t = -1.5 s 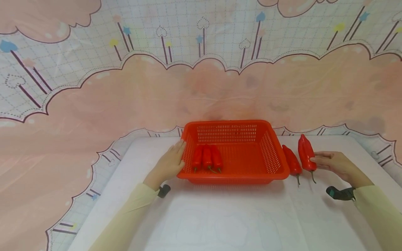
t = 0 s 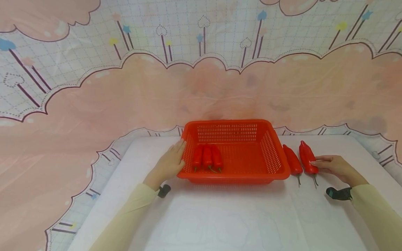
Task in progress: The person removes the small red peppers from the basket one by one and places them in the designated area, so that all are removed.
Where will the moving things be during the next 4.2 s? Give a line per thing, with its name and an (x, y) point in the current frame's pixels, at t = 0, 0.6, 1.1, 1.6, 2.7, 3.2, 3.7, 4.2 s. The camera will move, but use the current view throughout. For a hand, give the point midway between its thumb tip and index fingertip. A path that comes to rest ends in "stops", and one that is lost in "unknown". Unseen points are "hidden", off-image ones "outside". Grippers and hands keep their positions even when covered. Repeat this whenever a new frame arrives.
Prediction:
right hand: (308, 160) (307, 160) (306, 160) (307, 160) (310, 157) (316, 147) (314, 137) (293, 130)

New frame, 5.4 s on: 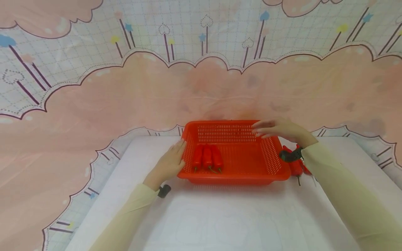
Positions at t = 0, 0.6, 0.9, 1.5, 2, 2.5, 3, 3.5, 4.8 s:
right hand: (250, 132) (231, 134) (225, 136) (217, 141) (217, 144) (218, 147) stops

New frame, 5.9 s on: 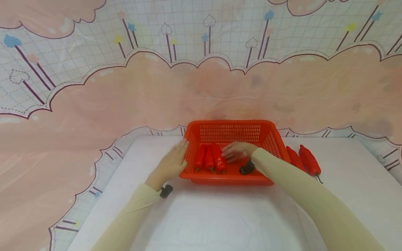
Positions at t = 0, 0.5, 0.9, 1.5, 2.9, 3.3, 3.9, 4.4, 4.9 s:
small red pepper: (219, 158) (219, 158) (219, 158) (218, 157) (218, 154) (217, 151) (217, 143) (217, 138) (218, 134)
right hand: (217, 153) (215, 155) (215, 158) (216, 155) (215, 153) (217, 151) (217, 143) (217, 137) (218, 135)

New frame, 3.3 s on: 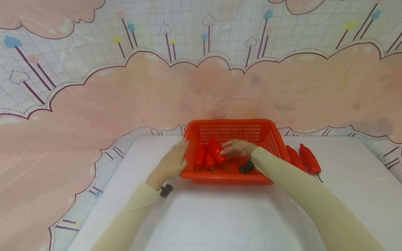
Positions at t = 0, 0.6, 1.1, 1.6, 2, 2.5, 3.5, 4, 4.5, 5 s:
small red pepper: (217, 151) (217, 143) (217, 137) (218, 133) (222, 134) (230, 136) (250, 132) (259, 132) (271, 130) (281, 131)
right hand: (217, 150) (217, 143) (217, 137) (218, 134) (223, 135) (230, 137) (250, 134) (260, 133) (270, 132) (279, 133)

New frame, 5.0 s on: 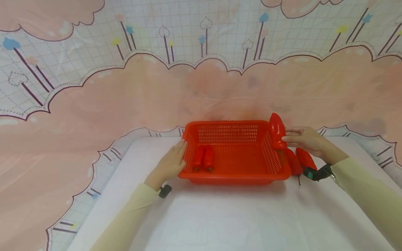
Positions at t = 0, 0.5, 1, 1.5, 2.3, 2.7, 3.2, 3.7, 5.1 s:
small red pepper: (278, 132) (288, 132) (299, 134) (309, 137) (324, 145) (327, 146) (328, 152) (327, 154) (323, 157)
right hand: (276, 133) (287, 134) (297, 135) (309, 139) (323, 146) (327, 148) (327, 153) (327, 155) (324, 159)

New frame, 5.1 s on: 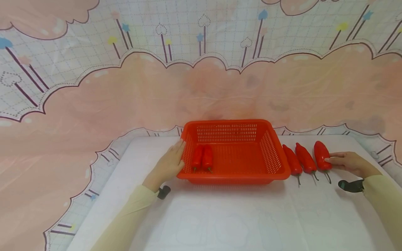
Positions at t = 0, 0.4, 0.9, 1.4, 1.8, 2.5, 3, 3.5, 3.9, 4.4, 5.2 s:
right hand: (324, 158) (323, 157) (323, 158) (323, 158) (322, 157) (322, 156) (325, 155) (326, 148) (329, 142) (323, 133) (297, 128)

